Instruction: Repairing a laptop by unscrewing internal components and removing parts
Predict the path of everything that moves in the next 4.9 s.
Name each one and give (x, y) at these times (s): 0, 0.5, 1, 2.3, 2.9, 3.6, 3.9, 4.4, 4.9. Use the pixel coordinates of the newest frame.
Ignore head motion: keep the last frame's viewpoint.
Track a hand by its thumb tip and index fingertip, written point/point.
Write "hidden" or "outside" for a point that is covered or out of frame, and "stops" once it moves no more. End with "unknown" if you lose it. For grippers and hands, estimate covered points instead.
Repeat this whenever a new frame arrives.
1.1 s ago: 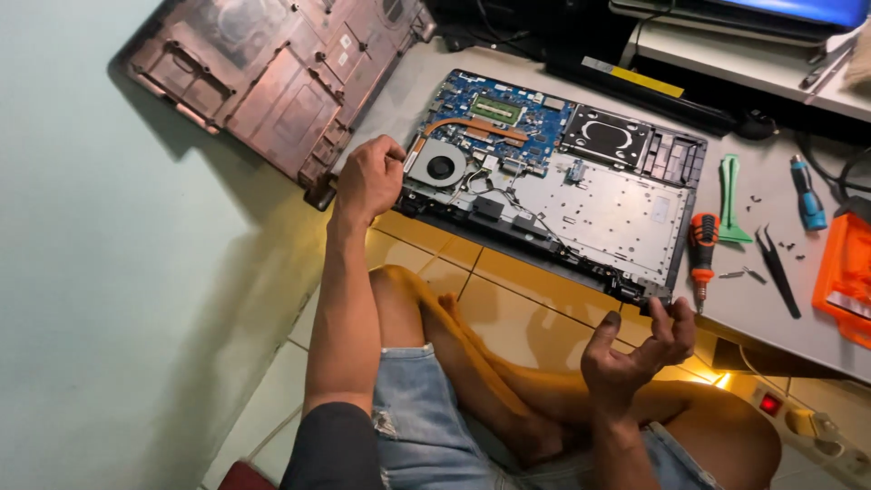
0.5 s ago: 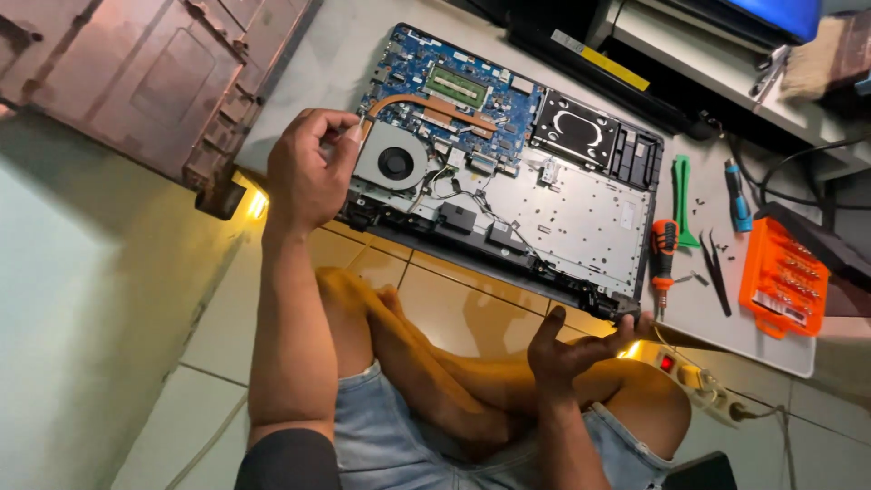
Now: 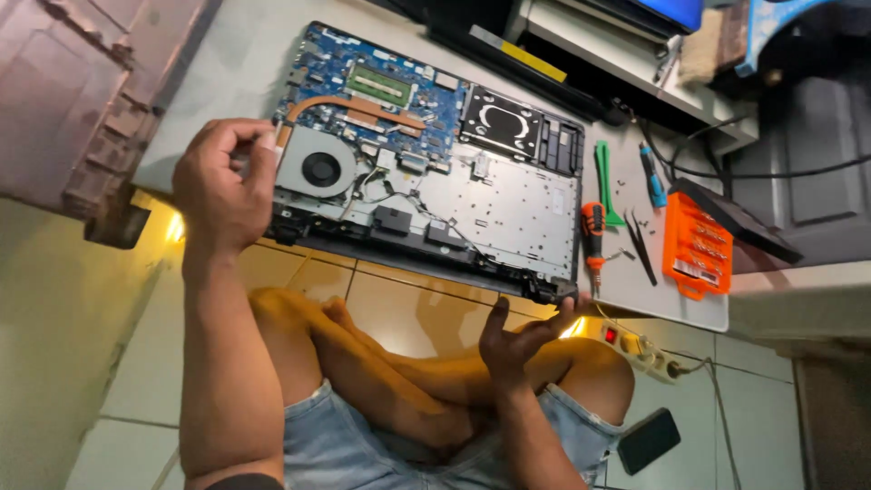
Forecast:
left hand: (268, 140)/(270, 136) (265, 144)/(271, 137) (266, 142)/(271, 136) (266, 145)/(272, 141) (265, 143)/(271, 139) (268, 143)/(275, 135) (292, 119)/(285, 129) (300, 122)/(290, 129) (303, 121)/(294, 125)
right hand: (508, 295)/(575, 301) (511, 307)/(566, 304) (511, 306)/(566, 301) (509, 305)/(566, 304) (507, 304)/(564, 301) (510, 304)/(567, 302) (532, 322)/(584, 311) (513, 155)/(510, 115) (521, 154)/(489, 120)

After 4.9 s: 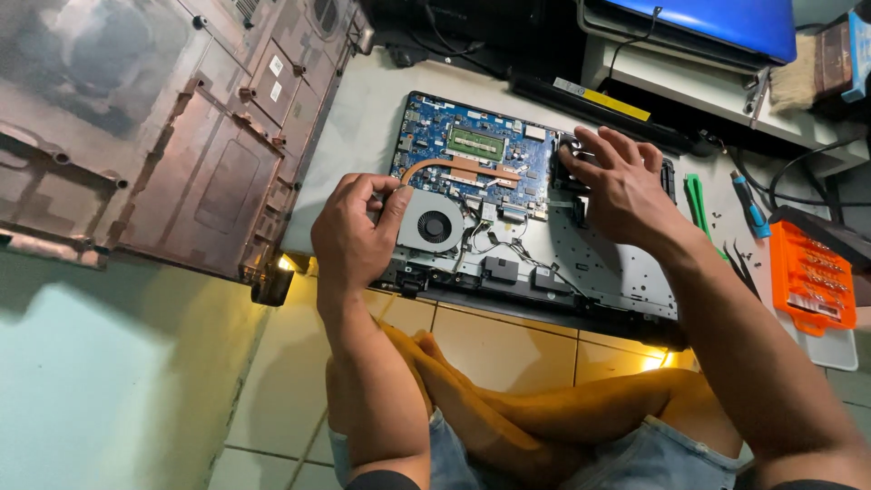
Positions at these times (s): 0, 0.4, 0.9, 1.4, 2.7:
right hand: (600, 193)/(564, 161) (605, 168)/(570, 144) (622, 176)/(582, 144) (660, 182)/(603, 151) (620, 169)/(601, 142)

